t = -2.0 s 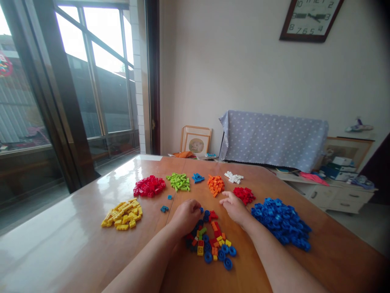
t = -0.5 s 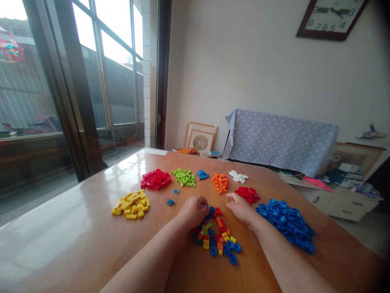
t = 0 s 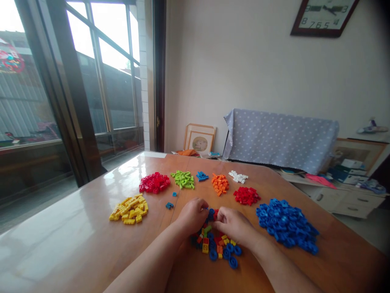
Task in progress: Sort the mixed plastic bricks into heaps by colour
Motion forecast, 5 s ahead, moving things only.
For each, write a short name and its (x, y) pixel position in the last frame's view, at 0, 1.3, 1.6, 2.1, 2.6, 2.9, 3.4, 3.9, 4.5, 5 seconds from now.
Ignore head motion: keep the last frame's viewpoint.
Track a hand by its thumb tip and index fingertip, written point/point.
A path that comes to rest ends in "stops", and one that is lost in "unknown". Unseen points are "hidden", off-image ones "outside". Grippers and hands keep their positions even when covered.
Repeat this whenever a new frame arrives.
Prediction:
small orange brick: hidden (220, 217) (226, 201) (222, 198) hidden hidden hidden hidden hidden hidden
lime green brick: (207, 229) (207, 229) (207, 229) (207, 229) (207, 229) (207, 229) (207, 228) (211, 211) (193, 199) (190, 191)
left hand: (204, 211)/(208, 210) (204, 211)/(207, 210) (204, 210)/(207, 210) (203, 209)/(206, 209) (203, 210)/(207, 208) (202, 207)/(206, 204) (203, 209)/(207, 206) (211, 213)/(211, 210) (189, 201)/(193, 200) (194, 201)/(196, 198)
right hand: (215, 224)/(222, 224) (221, 212)/(219, 213) (230, 200)/(231, 199) (229, 201)/(228, 196) (229, 202)/(228, 192) (220, 215)/(217, 214) (214, 231)/(213, 229) (214, 215)/(215, 218) (222, 209)/(219, 206) (227, 207)/(224, 208)

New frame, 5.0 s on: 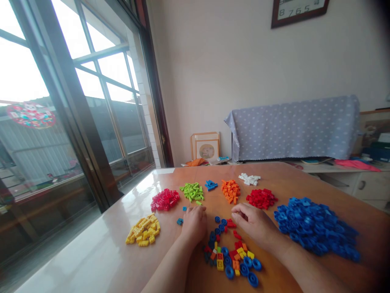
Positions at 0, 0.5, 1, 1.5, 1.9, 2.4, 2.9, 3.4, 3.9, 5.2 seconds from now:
yellow rectangular brick: (220, 265) (220, 265) (220, 265) (220, 265) (220, 265) (220, 265) (223, 244) (227, 241) hidden (232, 240)
left hand: (203, 214)/(206, 210) (205, 214)/(206, 209) (209, 212)/(207, 207) (208, 209)/(204, 203) (212, 217)/(209, 213) (211, 216)/(212, 215) (214, 225)/(217, 222) (212, 232)/(218, 233) (217, 244)/(219, 237) (221, 238)/(221, 233)
right hand: (236, 215)/(233, 217) (238, 217)/(237, 221) (241, 213)/(241, 219) (242, 211)/(242, 217) (241, 220)/(241, 223) (225, 279)/(230, 252) (235, 246)/(235, 239) (231, 246)/(228, 243) (233, 234)/(231, 233) (235, 222)/(234, 224)

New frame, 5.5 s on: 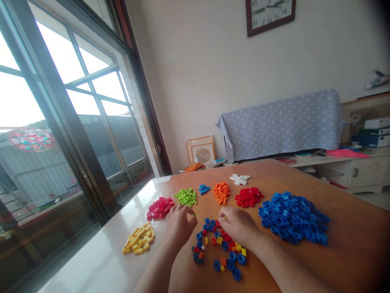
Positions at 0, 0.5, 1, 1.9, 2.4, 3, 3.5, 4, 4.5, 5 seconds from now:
lime green brick: (190, 213) (190, 201) hidden hidden hidden hidden hidden hidden hidden hidden
small yellow brick: (227, 246) (227, 246) (227, 246) (227, 246) (227, 246) (219, 233) (218, 234) (205, 230) (197, 226) (178, 216)
left hand: (193, 218)/(193, 215) (191, 203)/(191, 201) (188, 197)/(190, 195) (203, 214)/(208, 214) (208, 232)/(214, 229) (210, 240)/(214, 239) (212, 240)/(217, 238) (215, 236)/(218, 234) (208, 227)/(213, 224) (190, 214)/(191, 212)
right hand: (222, 217)/(222, 219) (223, 214)/(224, 217) (226, 213)/(225, 215) (232, 245)/(228, 234) (239, 229)/(234, 229) (236, 239)/(231, 234) (235, 237)/(233, 236) (222, 234)/(223, 234) (229, 226)/(226, 227) (229, 222)/(228, 224)

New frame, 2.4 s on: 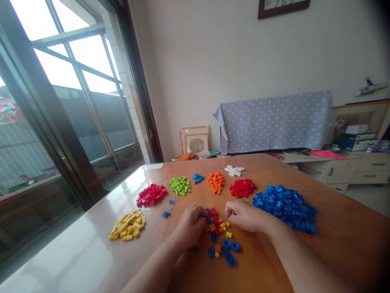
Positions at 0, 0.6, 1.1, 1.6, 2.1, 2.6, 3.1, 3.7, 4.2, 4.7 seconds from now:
small yellow brick: (227, 224) (223, 223) (223, 224) (214, 220) (205, 214) (184, 199) hidden hidden hidden hidden
yellow square brick: (229, 234) (229, 234) (229, 234) (229, 234) (229, 234) (229, 234) (229, 234) (229, 234) (229, 234) (216, 219)
left hand: (204, 221)/(209, 218) (205, 228)/(210, 227) (208, 228)/(212, 226) (211, 225)/(214, 222) (204, 216)/(209, 213) (186, 202)/(186, 201) (127, 221)/(131, 217) (161, 204)/(164, 201) (214, 221)/(220, 221) (230, 236)/(232, 236)
right hand: (234, 218)/(229, 218) (231, 227)/(226, 223) (230, 225)/(227, 225) (218, 223)/(218, 223) (224, 215)/(222, 216) (225, 211)/(224, 213) (224, 211)/(222, 212) (222, 212)/(220, 211) (221, 209)/(222, 206) (222, 207)/(222, 205)

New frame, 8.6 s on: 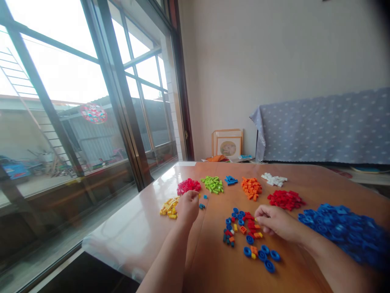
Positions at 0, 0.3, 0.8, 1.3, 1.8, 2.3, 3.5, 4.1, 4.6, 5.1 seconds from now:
small yellow brick: (258, 235) (258, 235) (258, 235) (255, 221) (251, 207) (248, 206) (248, 208) (246, 205) (245, 200) (245, 204)
left hand: (193, 197)/(194, 196) (172, 202)/(173, 199) (218, 203)/(222, 202) (262, 234)/(263, 235) (255, 207)/(253, 207) (254, 206)/(252, 206) (251, 203)/(248, 209) (248, 206)/(246, 208) (244, 201)/(242, 202) (246, 204)/(245, 206)
right hand: (257, 220)/(258, 221) (256, 220)/(258, 222) (263, 224)/(258, 221) (269, 223)/(263, 219) (259, 207)/(258, 207) (253, 207)/(254, 207) (249, 205)/(250, 208) (248, 203)/(247, 206) (251, 201)/(247, 199) (251, 206)/(247, 206)

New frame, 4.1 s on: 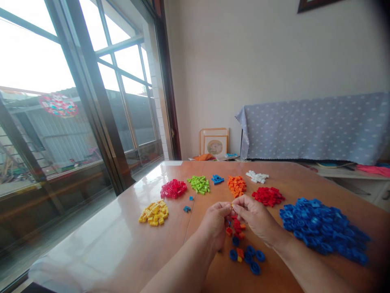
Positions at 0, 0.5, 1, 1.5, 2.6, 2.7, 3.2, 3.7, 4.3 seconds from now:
small yellow brick: (232, 206) (231, 200) (231, 205) (232, 211) (154, 207) (154, 207) hidden hidden hidden
left hand: (235, 208)/(232, 210) (230, 202)/(228, 203) (232, 206)/(232, 208) (234, 209)/(233, 212) (155, 208)/(155, 203) (155, 207)/(154, 202) (205, 198)/(205, 197) (223, 232)/(225, 227) (221, 218)/(221, 210)
right hand: (234, 205)/(233, 208) (237, 202)/(234, 199) (237, 207)/(233, 208) (238, 209)/(233, 212) (242, 208)/(236, 207) (242, 208)/(236, 207) (243, 206)/(240, 211) stops

